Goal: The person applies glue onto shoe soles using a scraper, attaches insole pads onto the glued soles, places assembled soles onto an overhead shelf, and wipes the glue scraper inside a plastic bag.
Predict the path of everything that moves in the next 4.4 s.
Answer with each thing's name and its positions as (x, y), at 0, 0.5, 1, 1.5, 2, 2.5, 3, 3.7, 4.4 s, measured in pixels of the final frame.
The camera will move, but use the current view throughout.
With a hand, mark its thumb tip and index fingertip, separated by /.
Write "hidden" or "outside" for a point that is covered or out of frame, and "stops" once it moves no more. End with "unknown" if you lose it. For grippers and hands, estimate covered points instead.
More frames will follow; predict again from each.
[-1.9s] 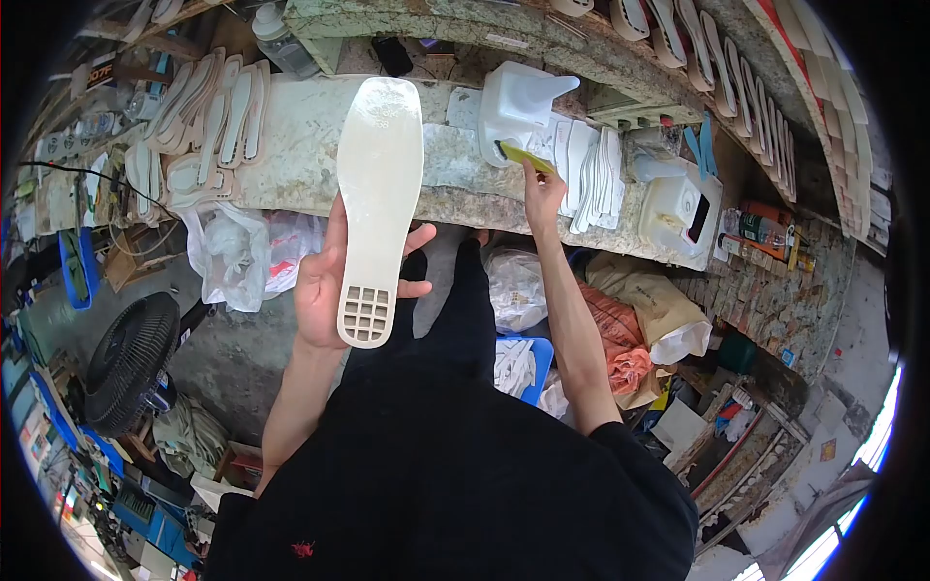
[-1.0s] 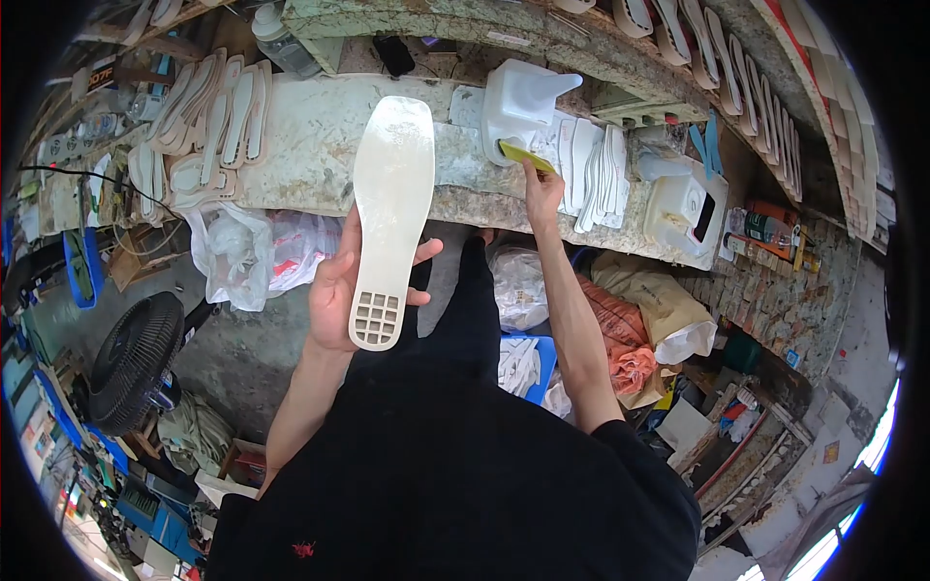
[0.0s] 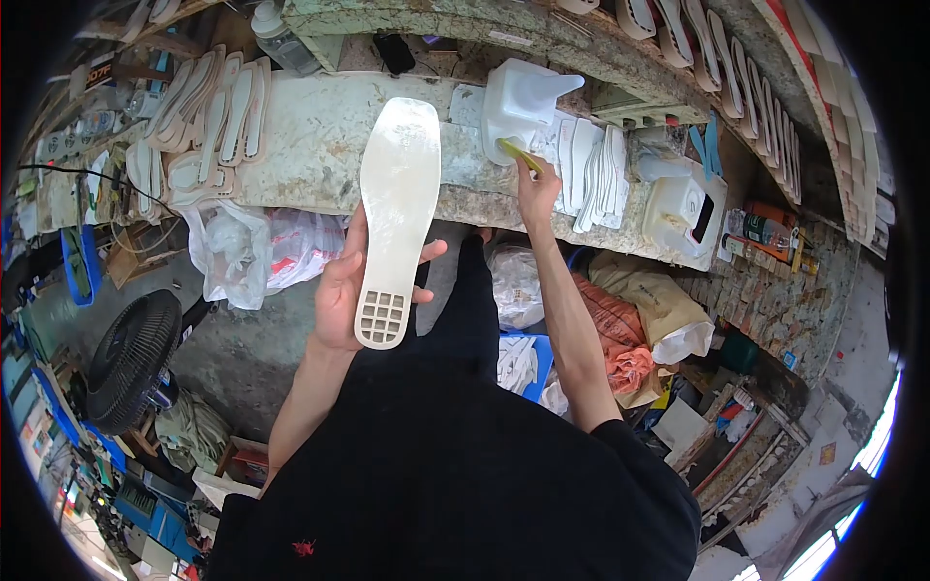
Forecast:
cream shoe sole with grid heel: (397, 222) (409, 220) (472, 217) (499, 247) (494, 249) (436, 201) (389, 188) (419, 222) (430, 260)
yellow glue brush: (522, 155) (524, 161) (538, 169) (586, 242) (549, 302) (505, 398) (460, 467) (450, 458) (528, 346)
left hand: (352, 254)/(374, 190) (366, 240)/(391, 191) (418, 211)/(472, 184) (404, 248)/(496, 201) (373, 251)/(497, 209) (276, 233)/(426, 138) (235, 221)/(367, 109) (296, 215)/(415, 143) (331, 280)/(428, 204)
right hand: (520, 160)/(523, 153) (520, 165)/(520, 163) (548, 172)/(543, 175) (586, 246)/(592, 237) (556, 290)/(563, 284) (509, 378)/(502, 391) (459, 443)/(446, 464) (467, 449)/(447, 451) (525, 339)/(531, 338)

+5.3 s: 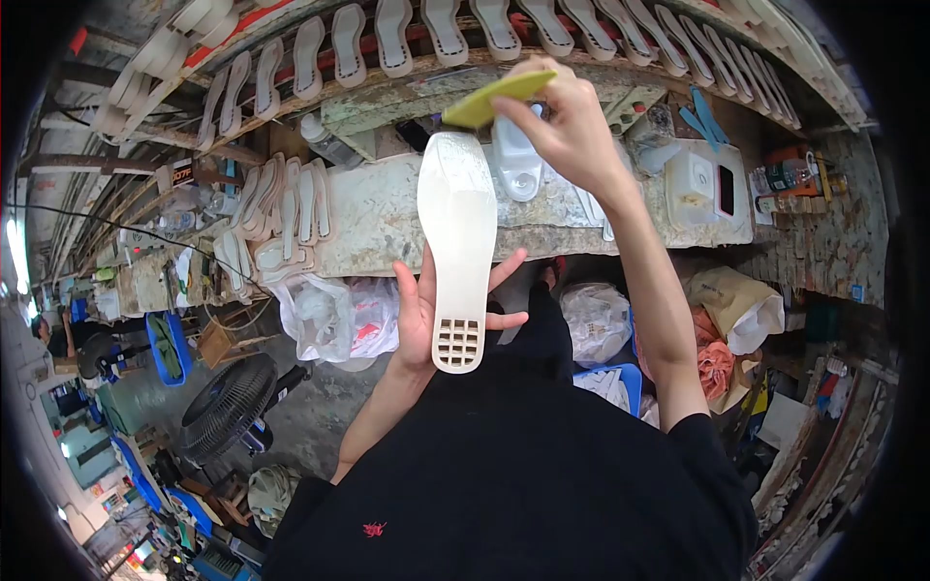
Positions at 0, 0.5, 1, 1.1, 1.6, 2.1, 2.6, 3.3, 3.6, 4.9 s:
cream shoe sole with grid heel: (459, 250) (456, 240) (443, 221) (439, 217) (391, 218) (397, 222) (401, 223) (458, 238) (469, 223) (525, 203)
yellow glue brush: (497, 97) (566, 83) (558, 179) (527, 208) (472, 305) (487, 319) (500, 323) (584, 160) (562, 184) (532, 177)
left hand: (388, 263)/(445, 215) (386, 259)/(446, 209) (370, 242)/(430, 186) (361, 244)/(421, 184) (316, 254)/(369, 180) (337, 236)/(381, 182) (348, 232)/(385, 184) (415, 239)/(453, 204) (448, 228)/(457, 205) (492, 215)/(520, 184)
right hand: (500, 108)/(495, 93) (560, 91)/(551, 81) (544, 198)/(543, 186) (514, 214)/(510, 199) (464, 309)/(433, 298) (471, 323)/(449, 309) (493, 325)/(474, 320) (582, 166)/(579, 160) (562, 183)/(567, 182) (609, 155)/(619, 145)

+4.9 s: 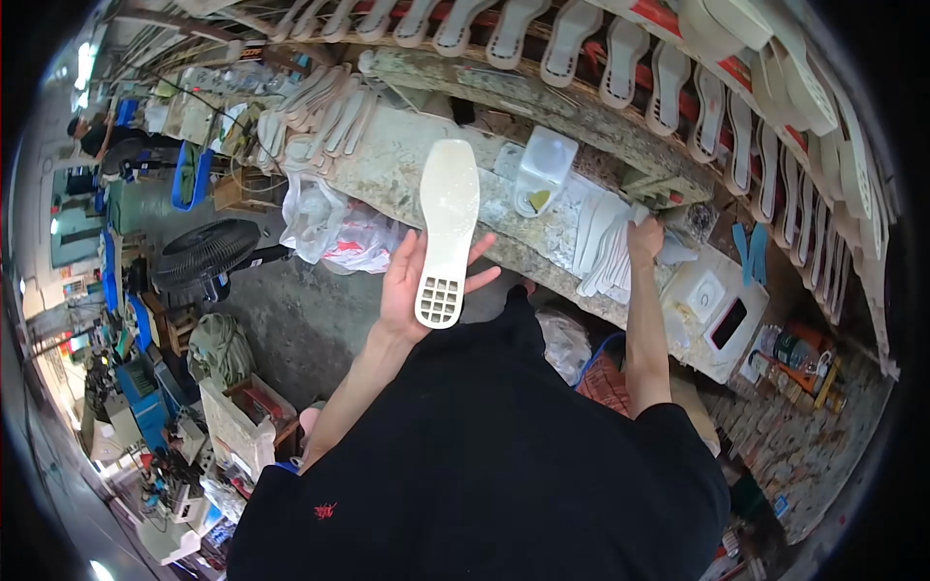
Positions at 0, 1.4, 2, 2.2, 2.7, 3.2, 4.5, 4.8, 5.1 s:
cream shoe sole with grid heel: (448, 232) (395, 186) (323, 199) (312, 200) (317, 194) (334, 179) (366, 180) (376, 189) (385, 199)
white insole pad with red lettering: (638, 218) (561, 270) (309, 194) (305, 193) (314, 191) (334, 176) (367, 180) (376, 189) (385, 199)
left hand: (408, 230)/(458, 213) (366, 187)/(405, 171) (298, 219)/(344, 180) (287, 246)/(333, 180) (290, 255)/(336, 177) (319, 232)/(341, 172) (350, 229)/(367, 172) (357, 238)/(375, 181) (361, 247)/(384, 187)
right hand: (630, 222)/(646, 219) (583, 240)/(614, 199) (305, 153)/(318, 107) (306, 148)/(302, 109) (325, 143)/(322, 99) (544, 174)/(568, 174) (528, 203)/(529, 196) (526, 209)/(528, 205) (530, 214)/(532, 213)

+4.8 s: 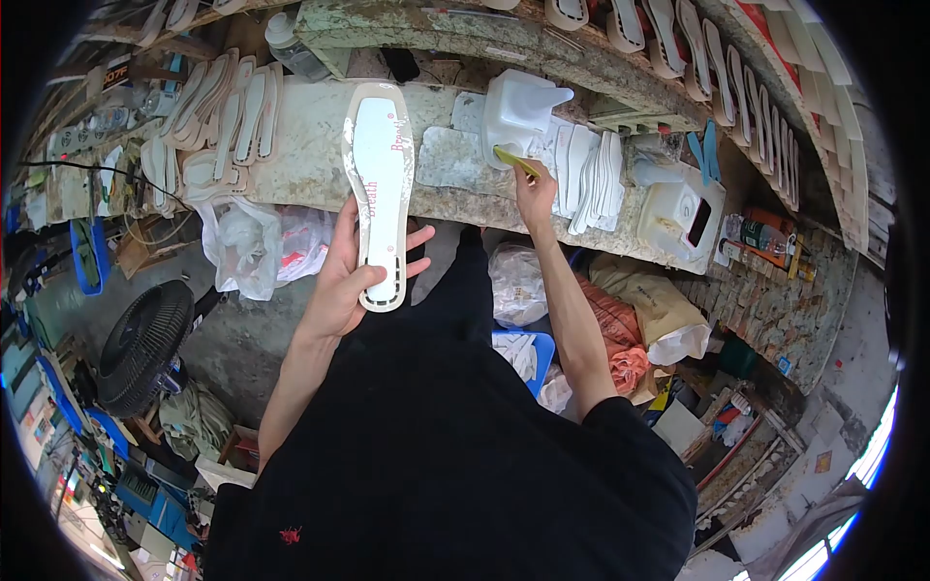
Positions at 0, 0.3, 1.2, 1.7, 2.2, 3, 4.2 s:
cream shoe sole with grid heel: (381, 196) (397, 207) (445, 236) (409, 194) (373, 218) (682, 238) (809, 208)
yellow glue brush: (516, 161) (520, 165) (536, 169) (454, 320) (592, 143) hidden hidden
white insole pad with red lettering: (381, 196) (397, 207) (445, 236) (409, 194) (373, 218) (681, 241) (810, 208)
left hand: (385, 275)/(367, 184) (393, 286)/(381, 188) (414, 330)/(439, 201) (343, 221)/(398, 153) (312, 252)/(357, 193) (678, 288)/(671, 219) (525, 268)/(512, 281)
right hand: (518, 165)/(518, 160) (519, 168)/(519, 166) (541, 189)/(538, 163) (451, 338)/(432, 326) (595, 152)/(588, 146) (612, 327)/(679, 304) (809, 216)/(819, 227)

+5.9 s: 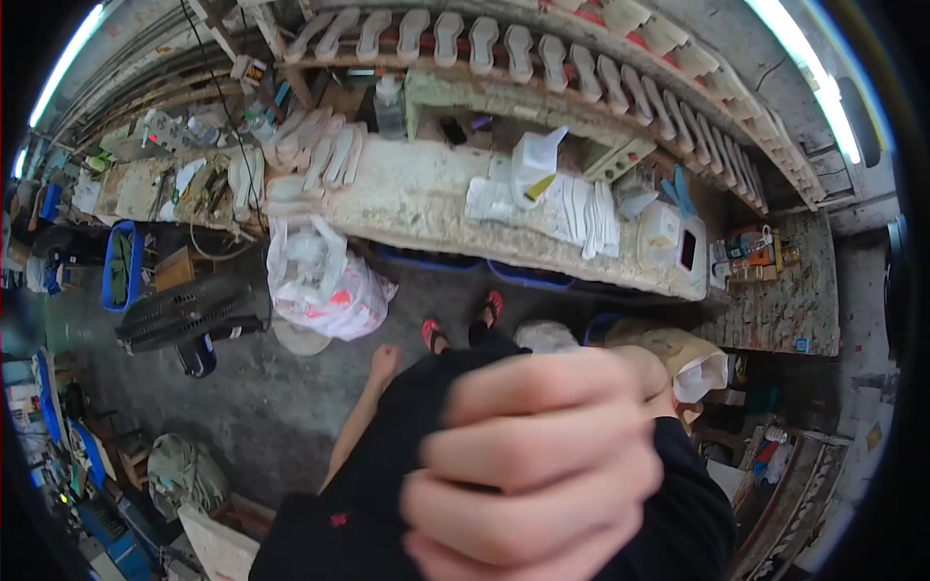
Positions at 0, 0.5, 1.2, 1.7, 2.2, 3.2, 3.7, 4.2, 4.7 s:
translucent glue pot lid: (543, 147) (543, 147) (569, 177) (527, 193) stops
left hand: (396, 345)/(397, 350) (400, 321)/(399, 325) (422, 326)/(422, 332) (430, 309)/(432, 313) (428, 304)/(431, 307) (403, 282)/(406, 287) outside outside outside
right hand: (435, 522)/(442, 528) (597, 172)/(594, 168) (587, 158)/(586, 159) (537, 188)/(535, 185) (534, 180)/(538, 172) (550, 175)/(553, 131) (530, 137)/(530, 130) outside outside

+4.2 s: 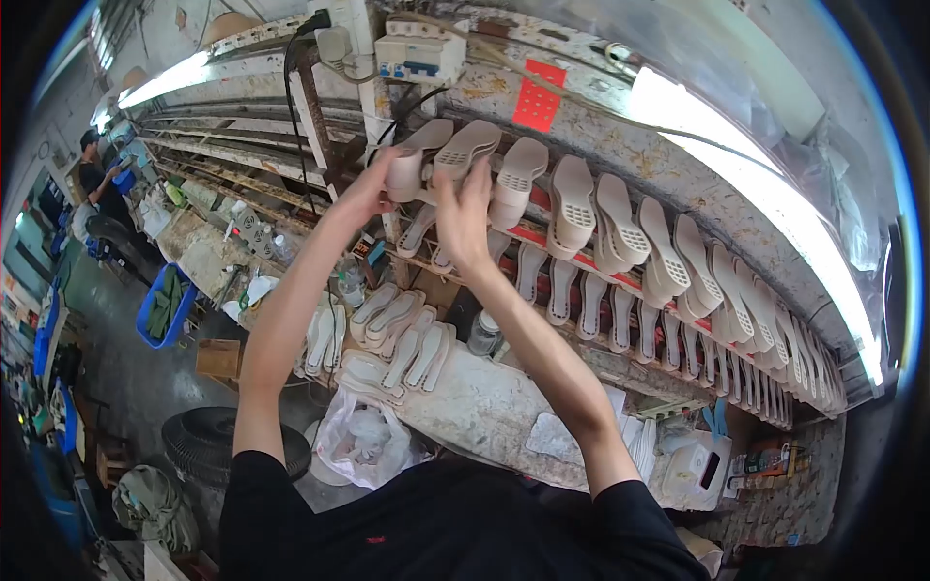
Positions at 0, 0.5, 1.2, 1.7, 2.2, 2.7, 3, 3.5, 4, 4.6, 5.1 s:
translucent glue pot lid: (589, 432) (589, 432) (589, 432) (589, 432) (589, 432) (589, 432) (589, 432) (589, 432) (597, 429) (616, 399) (616, 402)
stack of beige soles: (414, 154) (409, 177) (463, 423) (465, 397) stops
stack of beige soles: (462, 153) (456, 163) (504, 428) (491, 404) (498, 403) stops
left hand: (399, 146)/(406, 172) (390, 178)/(406, 180) (457, 448)/(458, 434) (456, 415)/(455, 402) (498, 419)/(482, 396) (505, 428)/(487, 405) (497, 435)/(481, 417) (595, 436)/(596, 413) (449, 512)/(442, 500) (460, 538)/(452, 531) (465, 541)/(462, 537)
right hand: (438, 177)/(481, 156) (436, 169)/(438, 169) (506, 457)/(513, 433) (487, 422)/(493, 411) (502, 438)/(510, 427) (544, 572)/(538, 573) (541, 579)/(538, 579) (606, 457)/(626, 426) (612, 428)/(616, 416) (626, 401)/(633, 397) (601, 436)/(607, 431)

